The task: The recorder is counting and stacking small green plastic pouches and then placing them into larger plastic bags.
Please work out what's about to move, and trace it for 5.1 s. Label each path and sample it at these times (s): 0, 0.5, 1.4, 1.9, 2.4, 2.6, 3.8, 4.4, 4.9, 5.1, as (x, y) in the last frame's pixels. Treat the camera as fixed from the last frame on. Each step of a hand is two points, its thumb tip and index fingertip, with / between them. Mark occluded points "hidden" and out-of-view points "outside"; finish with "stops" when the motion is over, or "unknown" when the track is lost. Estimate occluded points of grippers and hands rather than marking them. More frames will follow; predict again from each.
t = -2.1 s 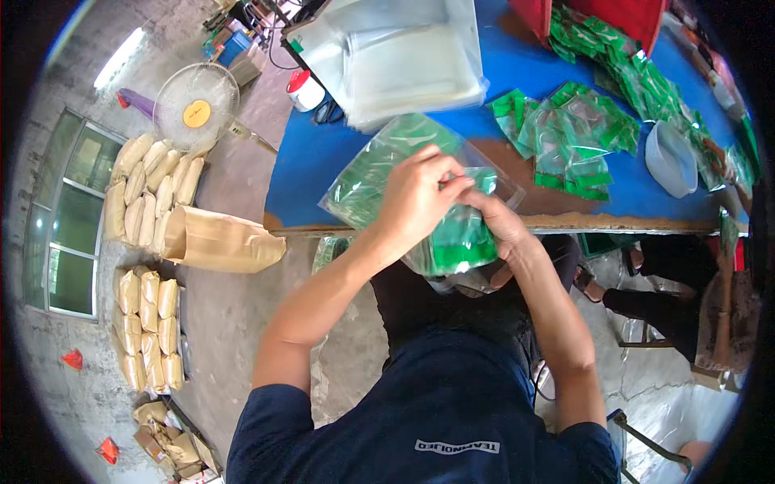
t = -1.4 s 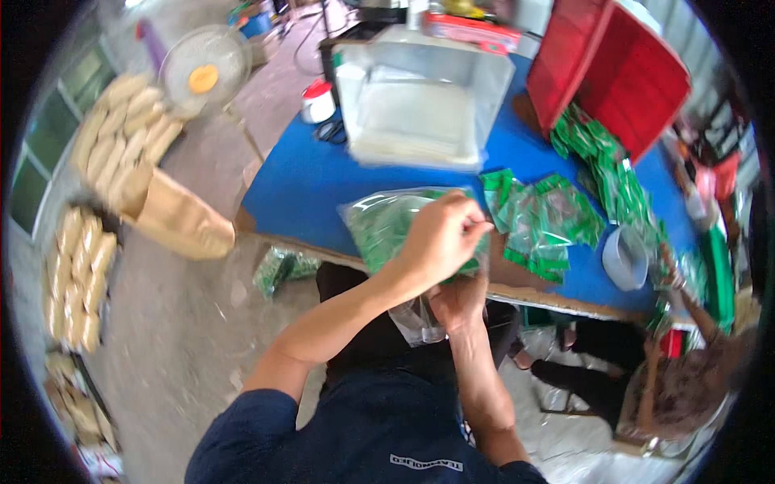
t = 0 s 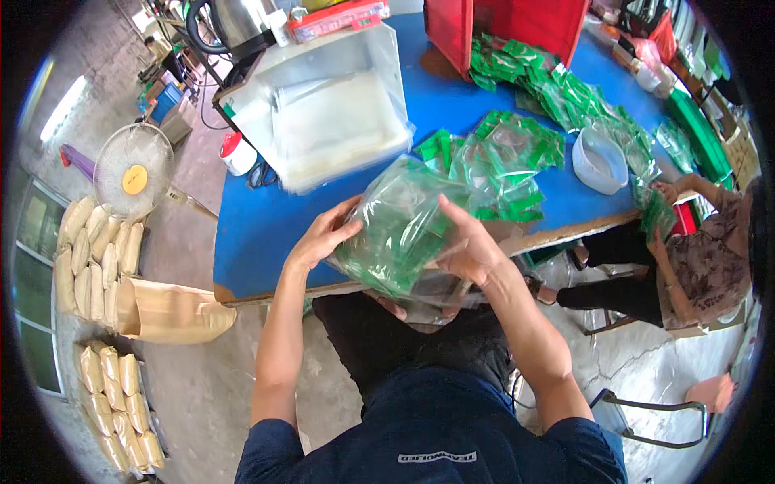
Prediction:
large clear zip bag of green pouches: (402, 236) (408, 252) (424, 238) (429, 239) (432, 230) (432, 229) (416, 256) (416, 244) (390, 255) (386, 243)
left hand: (361, 218)/(359, 195) (377, 241)/(357, 202) (405, 216)/(390, 180) (408, 223)/(390, 173) (388, 248)/(380, 199) (381, 234)/(380, 200) (361, 277)/(355, 229) (361, 254)/(364, 207) (402, 248)/(394, 196) (398, 237)/(387, 188)
right hand: (443, 192)/(415, 199) (431, 203)/(416, 216) (493, 184)/(464, 189) (456, 179)/(466, 195) (457, 228)/(472, 243) (447, 225)/(446, 242) (433, 270)/(426, 285) (422, 307)/(414, 293) (383, 343)/(371, 330) (468, 232)/(474, 200)

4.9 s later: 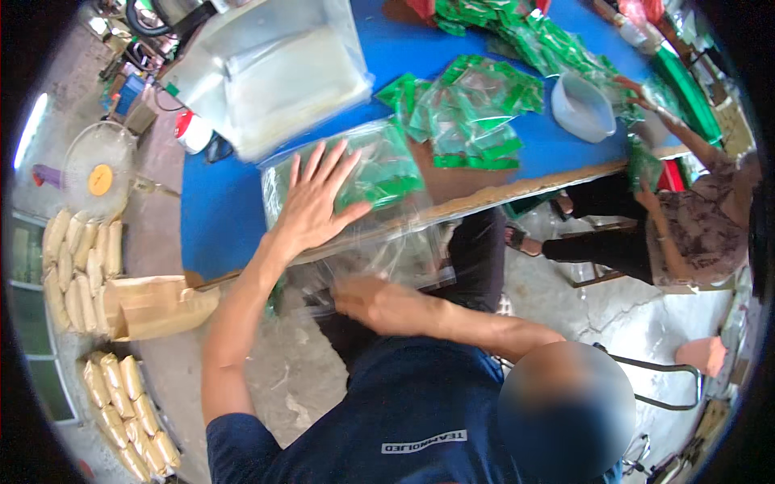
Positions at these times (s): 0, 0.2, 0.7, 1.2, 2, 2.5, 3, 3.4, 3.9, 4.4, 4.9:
large clear zip bag of green pouches: (354, 218) (348, 205) (304, 222) (248, 219) stops
stack of green pouches: hidden hidden hidden (435, 175) (371, 232) (356, 250) (355, 245) (362, 241) stops
left hand: (367, 209)/(354, 154) (362, 198)/(346, 146) (304, 227)/(288, 183) (381, 275)/(386, 277) (378, 251)/(384, 233) (360, 264)/(361, 251) (364, 261)/(363, 248) (371, 261)/(372, 242) (370, 259)/(369, 242) (365, 266)/(362, 247) (371, 267)/(370, 248)
right hand: (356, 314)/(341, 301) (436, 187)/(441, 151) (430, 117)/(467, 92) (448, 208)/(432, 194) (424, 167)/(428, 157) (412, 172)/(423, 133) (423, 185)/(428, 177) (396, 230)/(395, 234) (395, 239)/(386, 212) (405, 189)/(409, 181) (421, 156)/(428, 129)

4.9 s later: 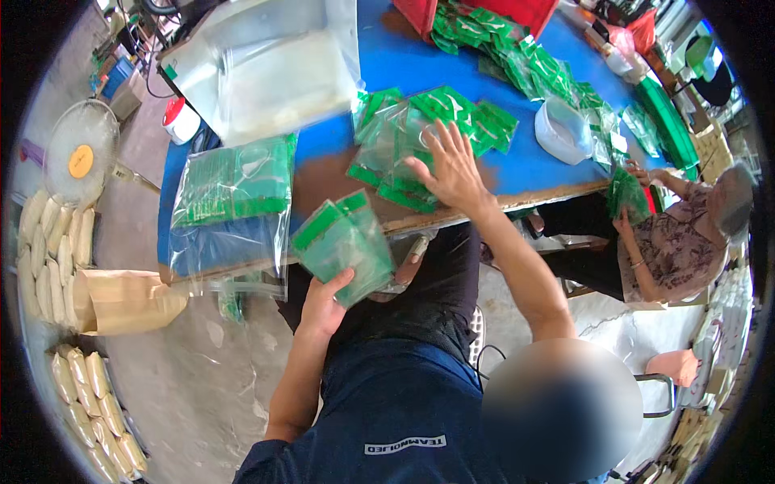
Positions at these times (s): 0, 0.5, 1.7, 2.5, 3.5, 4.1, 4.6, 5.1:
stack of green pouches: (344, 248) (336, 258) (336, 256) (326, 265) (344, 277) (363, 250) (352, 247) (340, 253)
left hand: (352, 272)/(350, 253) (336, 278)/(337, 256) (325, 285)/(329, 260) (329, 298)/(331, 264) (344, 310)/(348, 279) (366, 276)/(370, 255) (359, 272)/(361, 252) (341, 275)/(350, 257)
right hand: (409, 165)/(418, 140) (400, 184)/(416, 145) (413, 179)/(434, 146) (439, 147)/(444, 140) (407, 160)/(418, 139) (427, 202)/(426, 175) (409, 169)/(388, 154) (359, 221)/(359, 218)

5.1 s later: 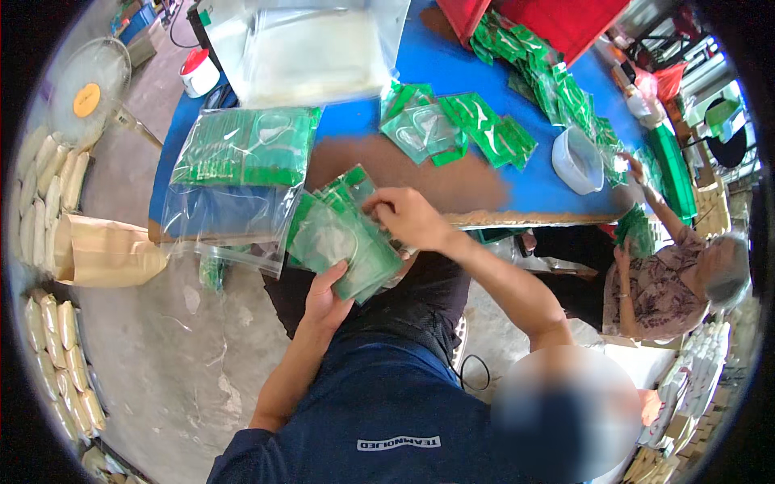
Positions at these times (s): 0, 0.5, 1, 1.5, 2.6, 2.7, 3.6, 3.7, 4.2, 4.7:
stack of green pouches: (343, 240) (329, 239) (330, 239) (344, 252) (327, 242) (324, 244) (386, 155) (379, 152) (377, 161) (339, 174)
left hand: (341, 262)/(351, 245) (327, 268)/(328, 245) (331, 267)/(325, 238) (340, 275)/(342, 253) (317, 270)/(323, 247) (315, 277)/(322, 254) (389, 200)/(362, 132) (383, 195)/(353, 125) (388, 193)/(349, 120) (342, 207)/(333, 168)
right hand: (370, 211)/(369, 208) (374, 221)/(368, 202) (381, 232)/(379, 206) (376, 201)/(368, 174) (381, 206)/(381, 180) (397, 205)/(400, 159) (386, 195)/(416, 141) (387, 192)/(419, 136) (381, 203)/(405, 142) (435, 128)/(458, 102)

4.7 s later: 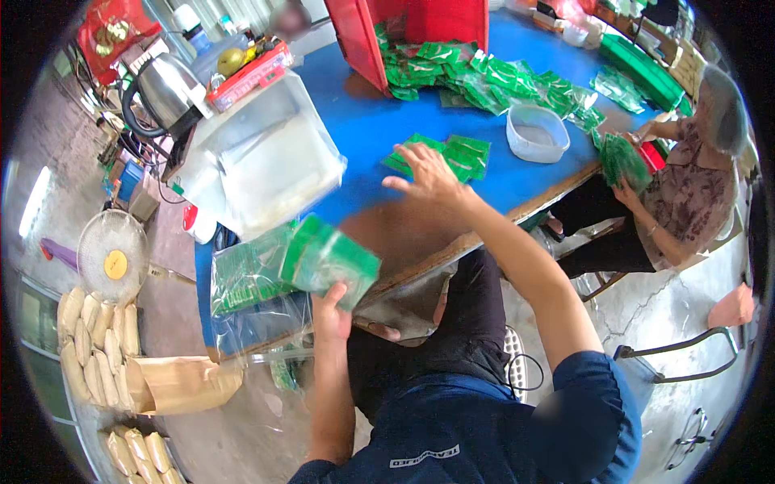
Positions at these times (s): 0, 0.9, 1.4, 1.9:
stack of green pouches: (329, 261) (335, 315) (347, 304) (350, 306)
small green pouch: (409, 155) (410, 197) hidden hidden
left hand: (340, 286)/(325, 258) (339, 352)/(345, 316) (342, 338)/(355, 312) (346, 340)/(353, 317)
right hand: (385, 187)/(398, 152) (396, 264)/(393, 221) (389, 188)/(404, 162) (424, 185)/(440, 139)

